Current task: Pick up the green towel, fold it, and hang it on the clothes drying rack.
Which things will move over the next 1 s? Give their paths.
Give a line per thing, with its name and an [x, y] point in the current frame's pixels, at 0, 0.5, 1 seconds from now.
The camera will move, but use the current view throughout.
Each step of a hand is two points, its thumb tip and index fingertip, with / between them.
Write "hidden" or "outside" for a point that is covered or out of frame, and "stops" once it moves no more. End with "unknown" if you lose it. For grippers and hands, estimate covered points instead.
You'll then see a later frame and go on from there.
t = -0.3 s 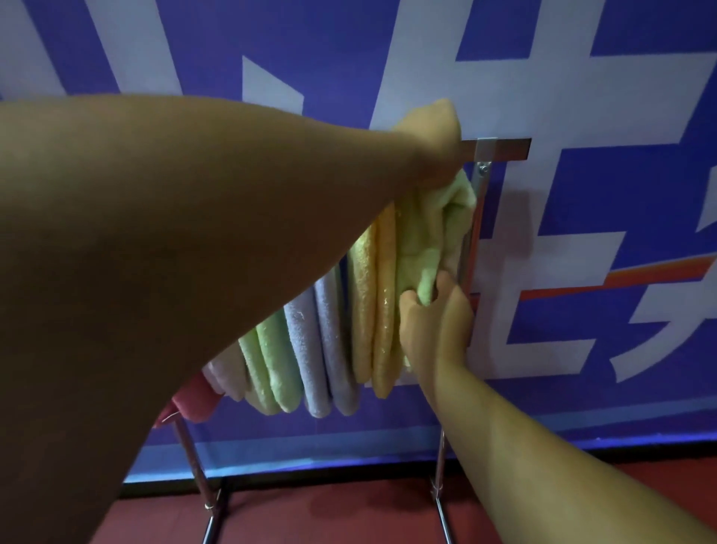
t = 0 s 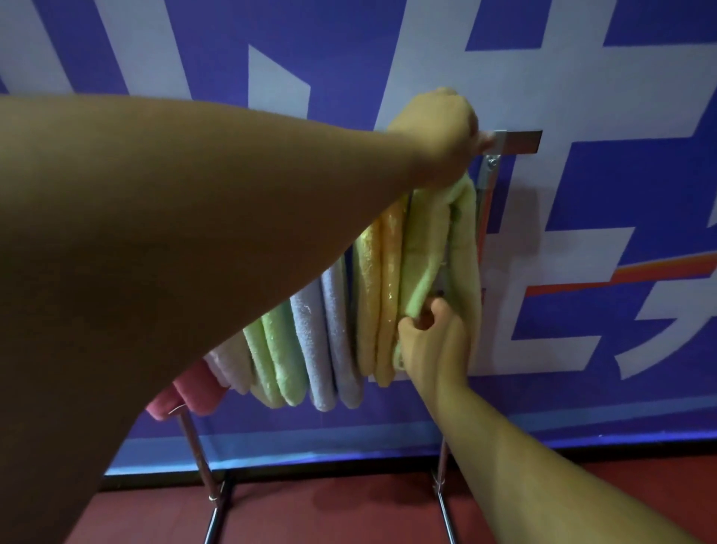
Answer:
light green towel: [441, 258] [427, 281] [439, 284]
left hand: [490, 132]/[449, 161] [467, 217]/[481, 179] [396, 233]/[432, 187]
right hand: [408, 317]/[408, 307] [391, 358]/[397, 362] [392, 399]/[406, 359]

